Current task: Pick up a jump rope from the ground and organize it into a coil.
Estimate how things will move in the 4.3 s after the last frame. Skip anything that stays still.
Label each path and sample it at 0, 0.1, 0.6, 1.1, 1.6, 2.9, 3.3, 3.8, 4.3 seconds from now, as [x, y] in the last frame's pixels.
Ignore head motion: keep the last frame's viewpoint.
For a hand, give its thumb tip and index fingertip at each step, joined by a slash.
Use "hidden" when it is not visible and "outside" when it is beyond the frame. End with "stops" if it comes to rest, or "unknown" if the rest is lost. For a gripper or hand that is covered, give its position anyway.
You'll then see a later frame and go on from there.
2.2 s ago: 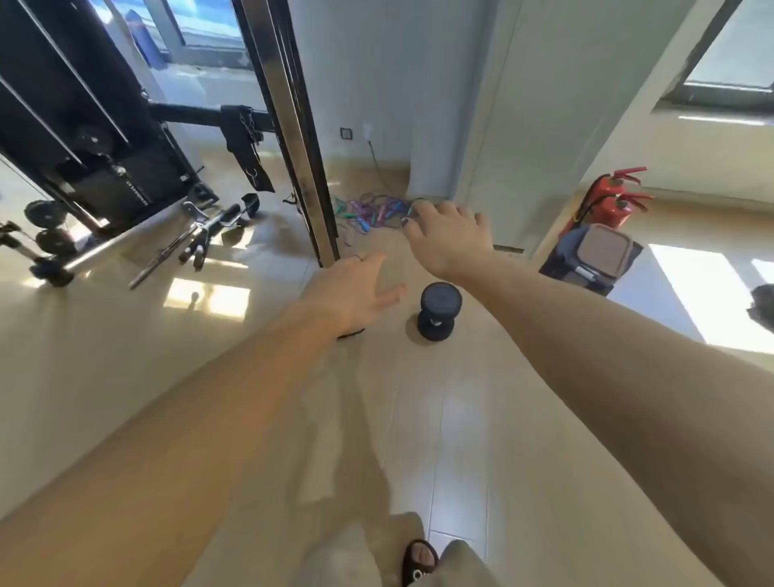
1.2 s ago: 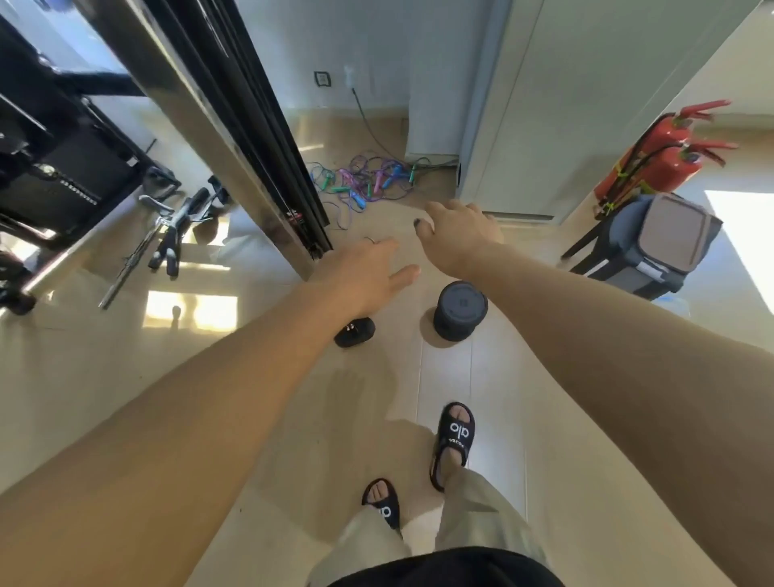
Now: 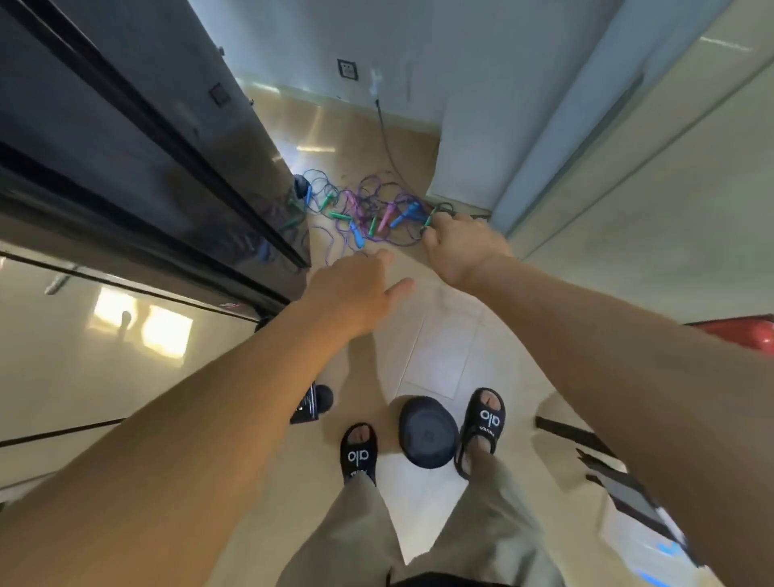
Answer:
jump rope with green handles and thin reddish cord: [370, 224] [370, 224] [370, 224] [370, 224] [370, 224] [370, 224] [376, 224] [371, 219] [359, 256]
left hand: [411, 279]/[388, 254] [418, 262]/[393, 246] [386, 191]/[365, 188] [360, 146]/[346, 147] [362, 148]/[354, 169] [377, 237]/[370, 236] [376, 233]/[369, 230] [379, 227]/[375, 204] [373, 220]/[370, 239]
right hand: [432, 225]/[437, 225] [437, 213]/[442, 214] [398, 148]/[407, 157] [378, 116]/[386, 127] [379, 134]/[385, 144] [397, 226]/[395, 214] [396, 233]/[398, 233] [369, 205]/[372, 209] [378, 218]/[383, 222]

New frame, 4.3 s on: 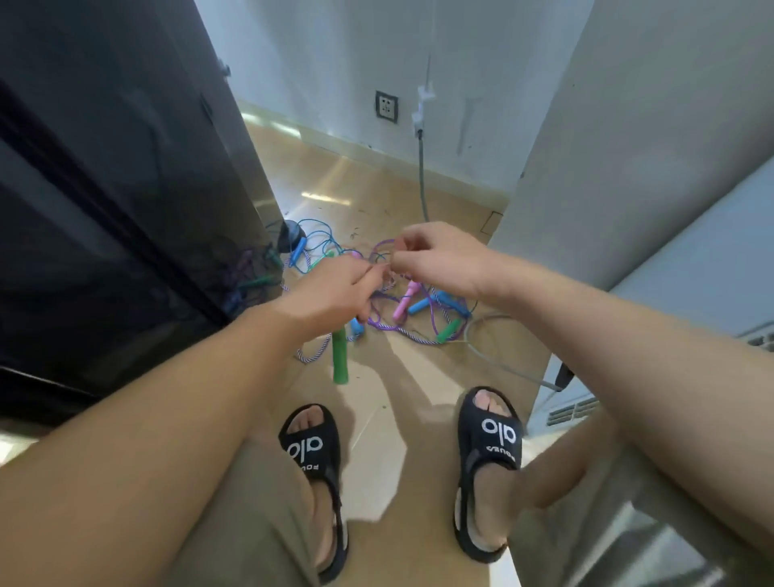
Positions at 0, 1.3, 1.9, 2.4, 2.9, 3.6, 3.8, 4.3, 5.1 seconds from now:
jump rope with green handles and thin reddish cord: [341, 345] [366, 250] [364, 226] [357, 275] [337, 302] [308, 311] [332, 298] [350, 254] [356, 259]
left hand: [383, 267]/[369, 307] [404, 284]/[400, 281] [379, 215]/[379, 242] [403, 245]/[398, 246] [383, 238]/[370, 268] [381, 236]/[373, 271] [381, 235]/[376, 267] [390, 243]/[365, 276] [377, 229]/[347, 269]
right hand: [395, 262]/[405, 274] [362, 205]/[361, 238] [380, 272]/[369, 263] [379, 174]/[373, 198] [461, 204]/[471, 168] [427, 210]/[416, 219] [381, 231]/[396, 251] [408, 231]/[403, 262] [397, 267]/[420, 281]

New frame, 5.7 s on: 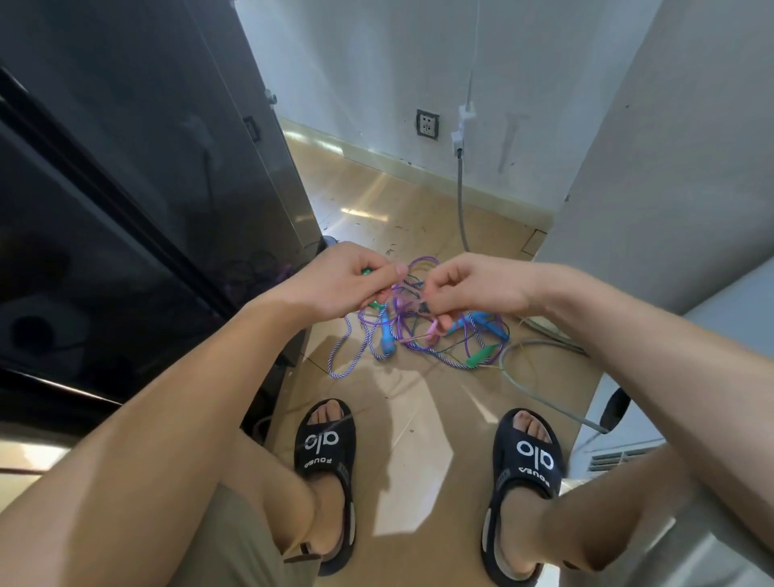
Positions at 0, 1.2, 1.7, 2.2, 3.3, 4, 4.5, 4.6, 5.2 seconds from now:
jump rope with green handles and thin reddish cord: [382, 298] [406, 304] [395, 302] [384, 308] [381, 354] [395, 334] [339, 324] [342, 323] [392, 291]
left hand: [407, 262]/[376, 301] [419, 279]/[391, 312] [411, 269]/[389, 304] [408, 271]/[386, 306] [395, 271]/[368, 306] [396, 267]/[372, 302] [402, 273]/[379, 310] [404, 276]/[382, 311] [403, 327]/[386, 315]
right hand: [427, 316]/[441, 322] [446, 319]/[449, 316] [407, 310]/[416, 319] [428, 337]/[416, 331] [525, 337]/[516, 334] [520, 347]/[508, 334] [442, 307]/[454, 307] [453, 303]/[460, 305] [442, 268]/[454, 283]

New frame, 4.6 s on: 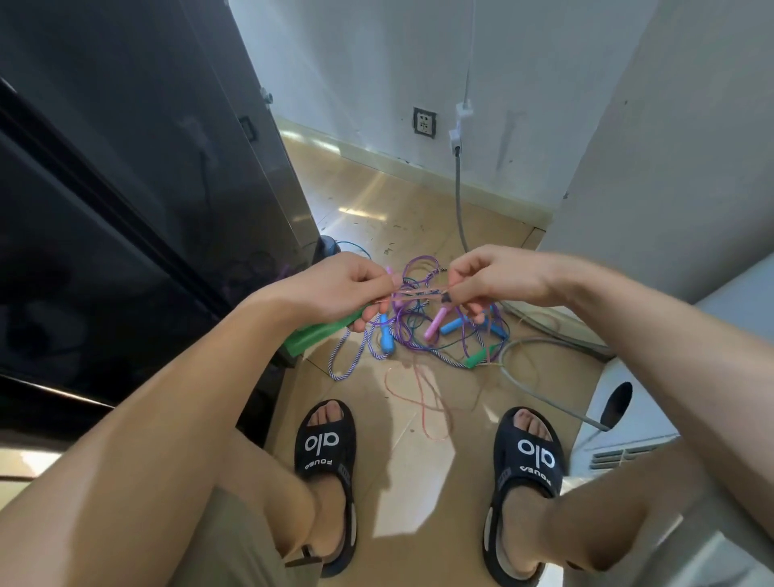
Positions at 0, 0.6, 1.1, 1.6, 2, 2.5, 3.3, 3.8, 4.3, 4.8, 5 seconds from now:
jump rope with green handles and thin reddish cord: [341, 324] [391, 291] [394, 284] [399, 270] [374, 247] [416, 360] [389, 240] [430, 271] [396, 248] [401, 283] [414, 287]
left hand: [402, 276]/[381, 312] [402, 327]/[385, 316] [428, 290]/[373, 303] [401, 271]/[379, 272] [379, 261]/[365, 277] [406, 305]/[372, 316] [382, 221]/[377, 250] [419, 261]/[404, 270] [384, 268]/[386, 253] [376, 284]/[377, 261] [385, 289]/[386, 256]
right hand: [452, 303]/[460, 305] [441, 267]/[453, 282] [406, 273]/[416, 286] [416, 249]/[427, 271] [400, 258]/[400, 264] [394, 277]/[404, 294] [393, 259]/[415, 285] [395, 221]/[425, 260] [406, 257]/[403, 305] [388, 237]/[415, 261] [393, 239]/[418, 270]

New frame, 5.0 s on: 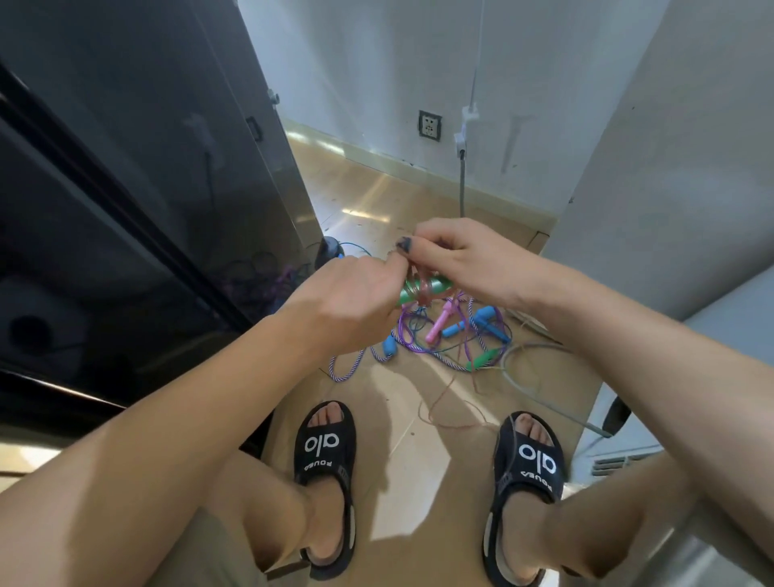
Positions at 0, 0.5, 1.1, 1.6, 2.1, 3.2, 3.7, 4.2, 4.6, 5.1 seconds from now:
jump rope with green handles and thin reddish cord: [418, 289] [409, 279] [433, 285] [365, 288] [413, 271] [351, 260] [410, 330] [358, 281] [411, 323] [345, 280]
left hand: [390, 290]/[391, 258] [401, 288]/[394, 263] [413, 287]/[407, 279] [341, 297]/[339, 303] [385, 293]/[375, 304] [344, 296]/[331, 305] [377, 333]/[365, 331] [350, 322]/[339, 319] [388, 348]/[376, 347] [333, 324]/[327, 321]
right hand: [399, 241]/[423, 272] [410, 227]/[430, 262] [403, 275]/[428, 299] [368, 273]/[398, 310] [390, 292]/[419, 328] [364, 287]/[413, 318] [375, 279]/[431, 289] [335, 301]/[383, 320] [370, 286]/[417, 303] [336, 312]/[388, 330]

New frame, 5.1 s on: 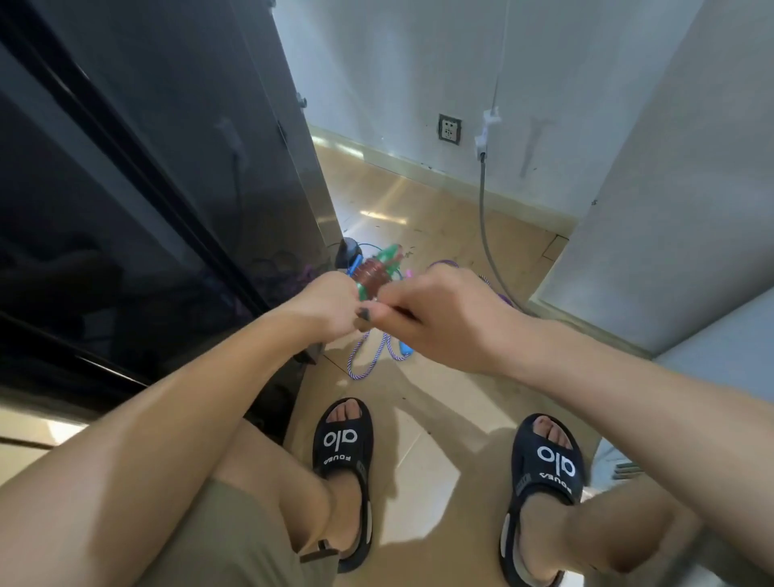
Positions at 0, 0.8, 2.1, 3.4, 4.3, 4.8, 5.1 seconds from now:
jump rope with green handles and thin reddish cord: [375, 274] [406, 250] [402, 292] [418, 339] [393, 303] [396, 308] [392, 301]
left hand: [360, 317]/[356, 314] [422, 305]/[403, 300] [397, 326]/[393, 314] [435, 304]/[426, 339] [394, 260]/[392, 300] [399, 266]/[403, 298] [392, 259]/[389, 294]
right hand: [369, 303]/[419, 321] [423, 250]/[468, 282] [435, 256]/[475, 277] [405, 262]/[442, 295] [432, 262]/[436, 263] [448, 277]/[435, 266] [452, 276]/[438, 269]

